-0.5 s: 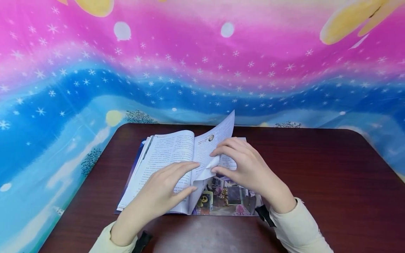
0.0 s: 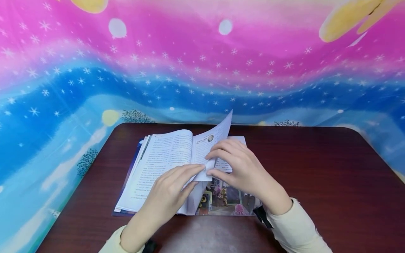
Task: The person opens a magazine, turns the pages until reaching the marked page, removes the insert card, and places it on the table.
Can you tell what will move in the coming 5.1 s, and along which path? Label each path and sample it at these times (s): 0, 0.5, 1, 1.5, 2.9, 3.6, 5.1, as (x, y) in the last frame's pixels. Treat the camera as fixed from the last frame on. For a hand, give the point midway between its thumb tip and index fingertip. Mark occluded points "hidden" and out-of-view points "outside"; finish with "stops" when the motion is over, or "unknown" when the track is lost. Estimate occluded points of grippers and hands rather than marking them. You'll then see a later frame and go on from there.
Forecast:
left hand: (204, 177) (193, 170) (176, 167) (157, 172) (136, 193) (139, 198) (134, 200)
right hand: (209, 166) (213, 161) (226, 157) (238, 167) (256, 197) (256, 198) (250, 182)

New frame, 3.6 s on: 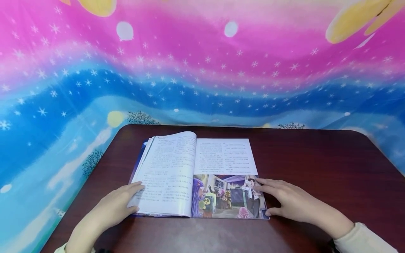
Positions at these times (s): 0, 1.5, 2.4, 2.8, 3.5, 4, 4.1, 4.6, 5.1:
left hand: (143, 199) (137, 201) (169, 179) (187, 174) (207, 173) (207, 172) (207, 171) (189, 167) (160, 171)
right hand: (261, 201) (255, 184) (232, 168) (224, 161) (213, 161) (212, 161) (212, 161) (217, 160) (233, 169)

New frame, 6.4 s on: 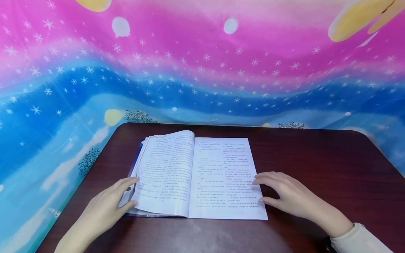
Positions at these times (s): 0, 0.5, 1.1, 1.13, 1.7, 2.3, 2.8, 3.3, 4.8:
left hand: (140, 193) (134, 193) (138, 193) (138, 193) (138, 196) (146, 194) (175, 187) (208, 181) (200, 171)
right hand: (259, 194) (261, 202) (259, 200) (259, 200) (254, 190) (246, 177) (235, 168) (225, 164) (224, 163)

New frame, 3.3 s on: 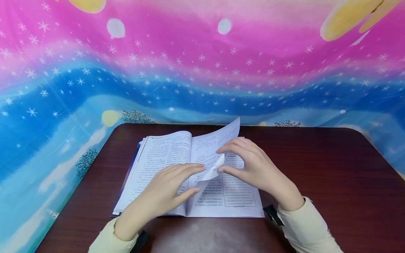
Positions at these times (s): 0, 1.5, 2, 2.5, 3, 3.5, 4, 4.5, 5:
left hand: (204, 180) (197, 170) (170, 170) (148, 173) (138, 177) (138, 190) (141, 194) (146, 198) (143, 198)
right hand: (221, 162) (220, 162) (229, 170) (244, 181) (251, 188) (256, 196) (255, 199) stops

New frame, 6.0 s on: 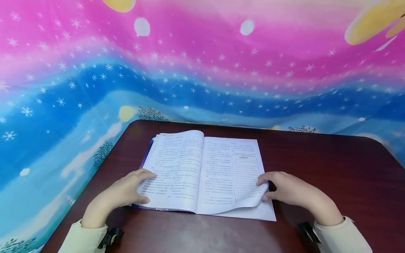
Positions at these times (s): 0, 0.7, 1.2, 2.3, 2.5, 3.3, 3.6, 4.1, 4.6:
left hand: (155, 189) (168, 178) (209, 173) (205, 167) (189, 164) (158, 175) (151, 182) (147, 189) (149, 187)
right hand: (262, 194) (247, 172) (232, 164) (230, 158) (236, 160) (261, 179) (264, 188) (268, 196) (268, 202)

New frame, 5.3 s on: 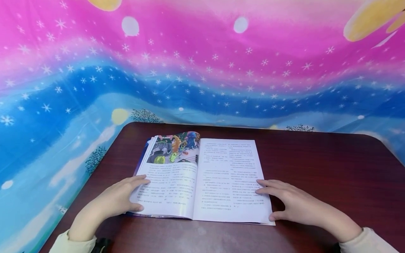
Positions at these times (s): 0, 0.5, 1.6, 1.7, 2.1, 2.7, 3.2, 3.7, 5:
left hand: (149, 197) (149, 197) (169, 181) (174, 181) (196, 180) (218, 180) (219, 176) (206, 169) (148, 174)
right hand: (265, 207) (263, 202) (246, 180) (242, 178) (233, 174) (225, 171) (225, 170) (230, 164) (261, 182)

